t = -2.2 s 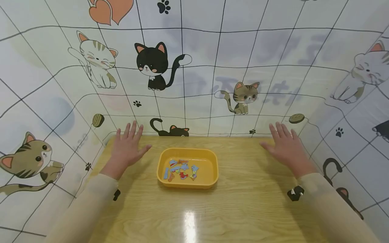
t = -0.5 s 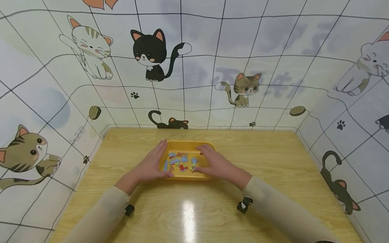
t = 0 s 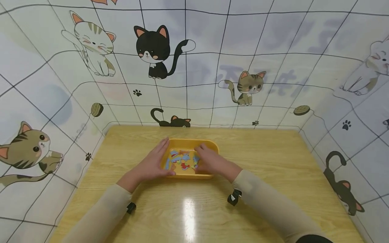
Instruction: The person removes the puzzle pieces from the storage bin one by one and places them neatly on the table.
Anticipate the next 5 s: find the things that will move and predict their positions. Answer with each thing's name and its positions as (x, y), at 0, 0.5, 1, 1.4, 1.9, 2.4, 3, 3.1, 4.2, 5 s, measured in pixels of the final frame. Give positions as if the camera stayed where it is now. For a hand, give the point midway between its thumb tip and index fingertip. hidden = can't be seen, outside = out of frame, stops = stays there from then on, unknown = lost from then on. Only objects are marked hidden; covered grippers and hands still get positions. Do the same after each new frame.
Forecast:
blue and yellow puzzle piece: (196, 161) (196, 161) (196, 159) (199, 152) (219, 143) (228, 145) (227, 152) stops
right hand: (196, 161) (196, 166) (196, 162) (199, 153) (218, 145) (228, 145) (228, 153) (227, 153) (213, 147) (186, 165)

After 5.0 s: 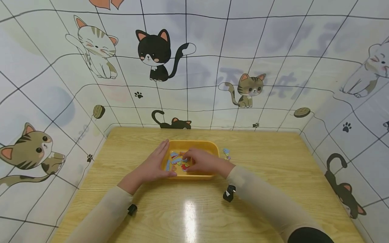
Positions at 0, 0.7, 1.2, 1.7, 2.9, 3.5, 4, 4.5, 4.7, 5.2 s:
red puzzle piece: (185, 167) (184, 167) (184, 167) (188, 162) (229, 148) (234, 153) stops
right hand: (187, 166) (186, 169) (186, 169) (190, 164) (229, 150) (236, 153) stops

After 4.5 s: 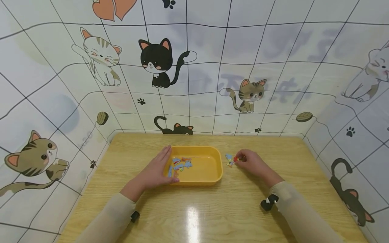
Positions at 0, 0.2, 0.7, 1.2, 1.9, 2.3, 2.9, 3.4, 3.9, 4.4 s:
right hand: (238, 161) (237, 161) (238, 160) (229, 155) (200, 164) (195, 165) (192, 168) stops

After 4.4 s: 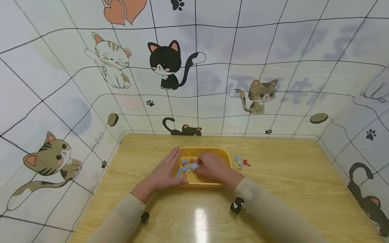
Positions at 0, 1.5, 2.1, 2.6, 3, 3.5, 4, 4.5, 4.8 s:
small light blue puzzle piece: (194, 165) (244, 152) (253, 156) (253, 160) stops
right hand: (199, 168) (250, 155) (259, 158) (259, 162) (258, 162) (258, 163) (256, 160) (239, 157) (228, 158)

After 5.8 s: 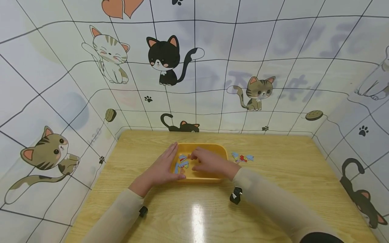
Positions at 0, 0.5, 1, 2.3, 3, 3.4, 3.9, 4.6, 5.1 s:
long pale blue puzzle piece: (184, 164) (184, 164) (184, 164) (194, 156) (213, 149) (221, 148) (231, 149) (248, 151) (259, 154)
right hand: (194, 164) (189, 166) (189, 165) (198, 158) (218, 152) (226, 151) (236, 151) (254, 153) (264, 156)

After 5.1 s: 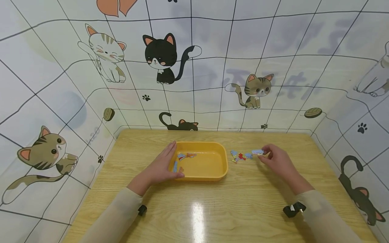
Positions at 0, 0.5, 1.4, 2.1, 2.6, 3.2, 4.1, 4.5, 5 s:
right hand: (263, 154) (265, 158) (264, 158) (263, 157) (255, 150) (230, 148) (198, 155) (194, 157) (191, 158)

